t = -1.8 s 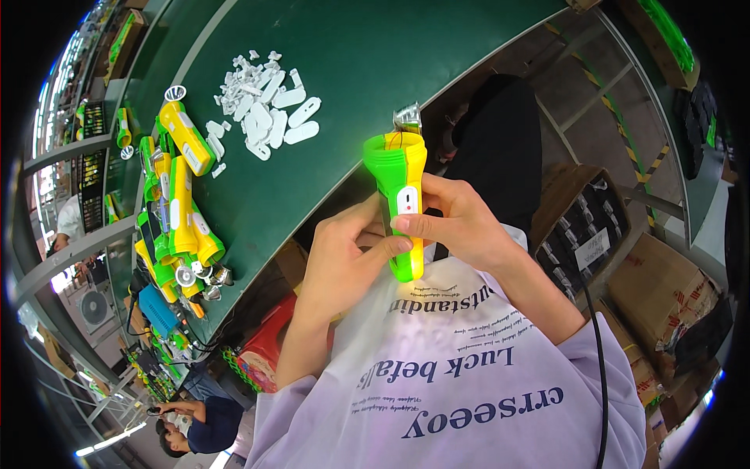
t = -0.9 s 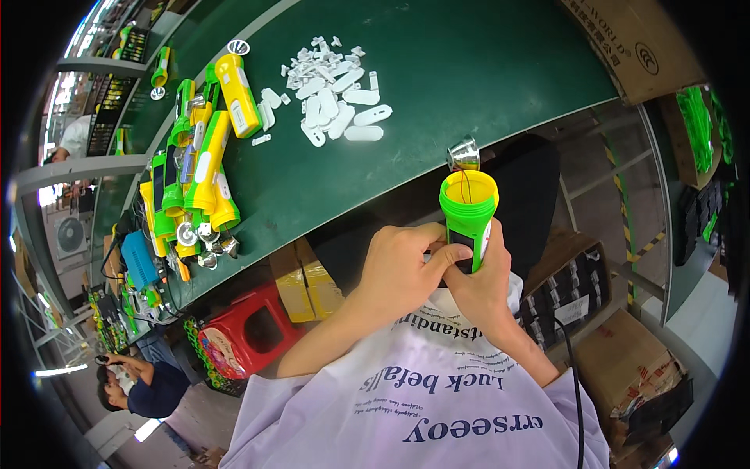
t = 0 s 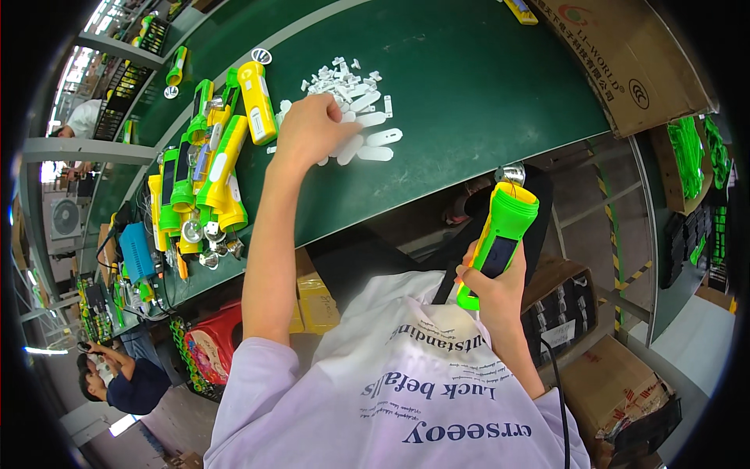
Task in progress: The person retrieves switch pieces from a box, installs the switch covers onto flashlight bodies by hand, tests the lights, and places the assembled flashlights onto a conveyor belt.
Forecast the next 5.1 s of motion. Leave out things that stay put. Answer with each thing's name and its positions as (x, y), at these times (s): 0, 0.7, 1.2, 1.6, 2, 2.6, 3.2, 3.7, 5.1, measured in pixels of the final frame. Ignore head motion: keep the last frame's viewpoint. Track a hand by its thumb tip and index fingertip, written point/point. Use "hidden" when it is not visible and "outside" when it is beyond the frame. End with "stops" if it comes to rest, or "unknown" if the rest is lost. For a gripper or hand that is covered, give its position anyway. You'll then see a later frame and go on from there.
green and yellow flashlight: (498, 244) (482, 245) (489, 248) (475, 253) (476, 251) (480, 252) (474, 258) (471, 259) (463, 247)
white oval cover: hidden (310, 177) (319, 193) (437, 238) (453, 243) (466, 238) (460, 244) (461, 251) hidden
left hand: (354, 128)/(330, 128) (314, 184)/(305, 167) (310, 205)/(317, 185) (433, 251)/(438, 219) (449, 258)/(452, 230) (456, 248)/(461, 233) (473, 248)/(463, 248) (473, 244)/(457, 251) (472, 260)/(452, 246)
right hand: (462, 273)/(484, 230) (448, 276)/(469, 234) (454, 281)/(471, 235) (445, 292)/(456, 244) (446, 288)/(460, 234) (449, 285)/(464, 233) (448, 288)/(462, 236) (444, 291)/(454, 257) (442, 282)/(473, 243)

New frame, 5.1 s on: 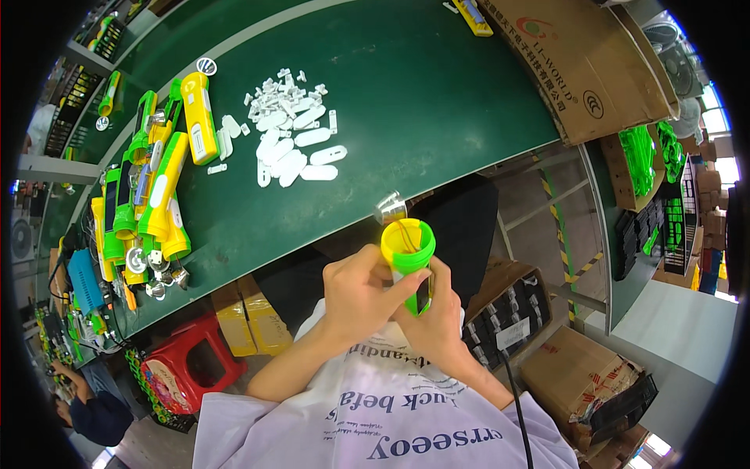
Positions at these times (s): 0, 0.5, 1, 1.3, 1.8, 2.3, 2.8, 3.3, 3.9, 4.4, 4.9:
green and yellow flashlight: (412, 265) (423, 293) (439, 331) (432, 332) (425, 332) (406, 359) (407, 332) (458, 275) (460, 280) (442, 282) (440, 288)
small white switch piece: hidden hidden hidden hidden hidden hidden hidden hidden hidden (402, 274) (434, 282)
left hand: (424, 279)/(402, 266) (406, 263)/(408, 255) (424, 375)/(450, 285) (407, 366)/(440, 287) (392, 318)/(434, 303) (377, 328)/(421, 299) (395, 347)/(409, 288) (306, 161)/(301, 160) (248, 129)/(239, 128) (414, 289)/(401, 267) (426, 287)/(431, 272)
right hand: (393, 301)/(422, 259) (420, 346)/(397, 294) (430, 371)/(402, 329) (419, 364)/(399, 323) (421, 371)/(395, 332) (410, 391)/(381, 355) (407, 379)/(387, 348) (449, 318)/(439, 265) (447, 322)/(439, 269) (430, 335)/(415, 279) (424, 343)/(406, 289)

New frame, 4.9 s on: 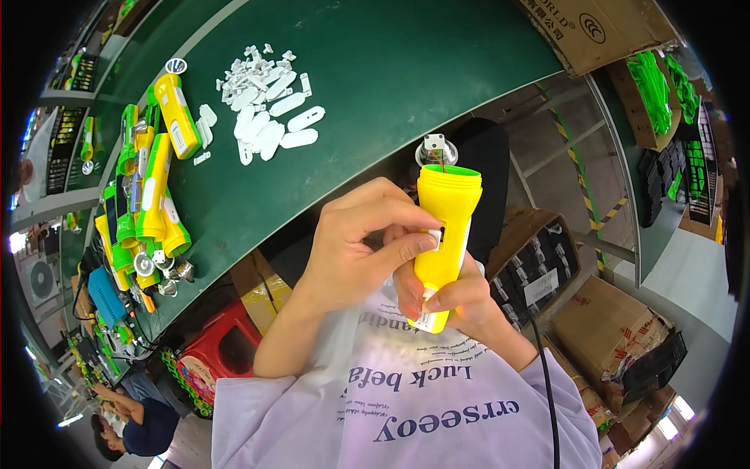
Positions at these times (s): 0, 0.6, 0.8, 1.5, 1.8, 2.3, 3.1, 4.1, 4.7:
green and yellow flashlight: (443, 244) (436, 253) (429, 252) (436, 261) (432, 265) (427, 265) (371, 279) (400, 245) (386, 238)
white oval cover: (465, 239) (458, 245) (451, 243) (451, 251) (448, 257) (443, 256) hidden (398, 259) (394, 246)
left hand: (425, 244)/(428, 226) (430, 245)/(434, 193) (431, 246)/(450, 217) (442, 231)/(446, 241) (436, 240)/(449, 238) (430, 246)/(442, 233) (381, 298)/(374, 246) (407, 263)/(378, 231) (376, 288)/(330, 256)
right hand: (430, 308)/(405, 248) (429, 317)/(402, 259) (428, 312)/(405, 271) (431, 297)/(419, 275) (429, 305)/(417, 279) (427, 304)/(414, 279) (404, 309)/(375, 274) (402, 204)/(425, 216) (440, 151)/(434, 178)

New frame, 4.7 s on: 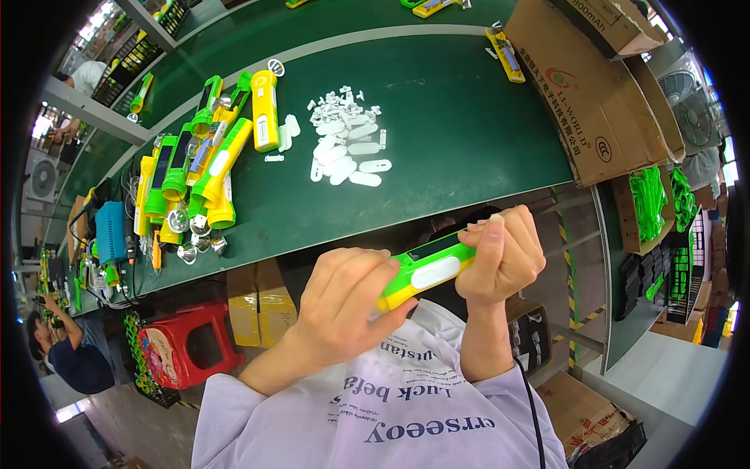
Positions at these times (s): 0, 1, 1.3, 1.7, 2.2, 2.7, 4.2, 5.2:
green and yellow flashlight: (431, 265) (435, 265) (453, 261) (463, 257) (441, 217) (382, 278) (200, 52) (200, 52)
green and yellow flashlight: (298, 2) (298, 2) (298, 2) (298, 2) (298, 2) (298, 2) (315, 4) (435, 241)
left hand: (407, 303)/(395, 265) (437, 299)/(417, 254) (426, 307)/(405, 266) (423, 292)/(412, 271) (402, 263)/(391, 251) (344, 269)/(362, 225) (308, 19)/(296, 20) (414, 278)/(412, 234)
right hand: (481, 220)/(470, 236) (447, 223)/(428, 233) (471, 213)/(462, 238) (459, 219)/(433, 252) (442, 227)/(423, 202) (376, 278)/(367, 273) (475, 178)/(475, 181) (434, 244)/(419, 232)

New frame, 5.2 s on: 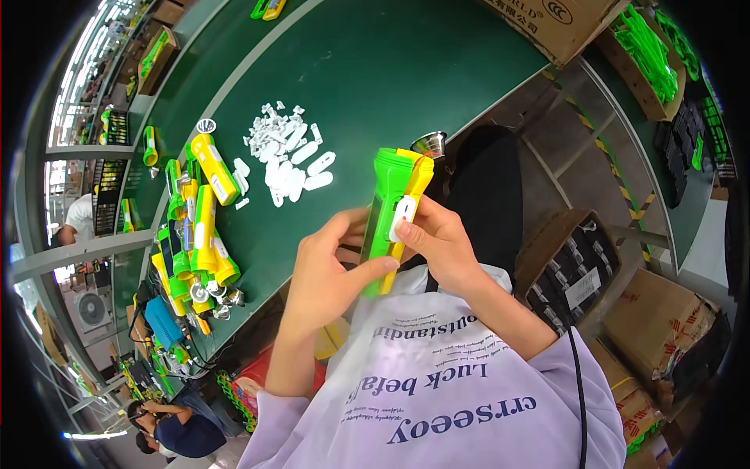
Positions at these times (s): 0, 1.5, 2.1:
green and yellow flashlight: (391, 218) (389, 229) (398, 243)
left hand: (393, 262)/(376, 216) (411, 271)/(386, 227) (409, 254)/(400, 239)
right hand: (397, 220)/(385, 209) (398, 236)/(387, 218) (410, 281)/(406, 228)

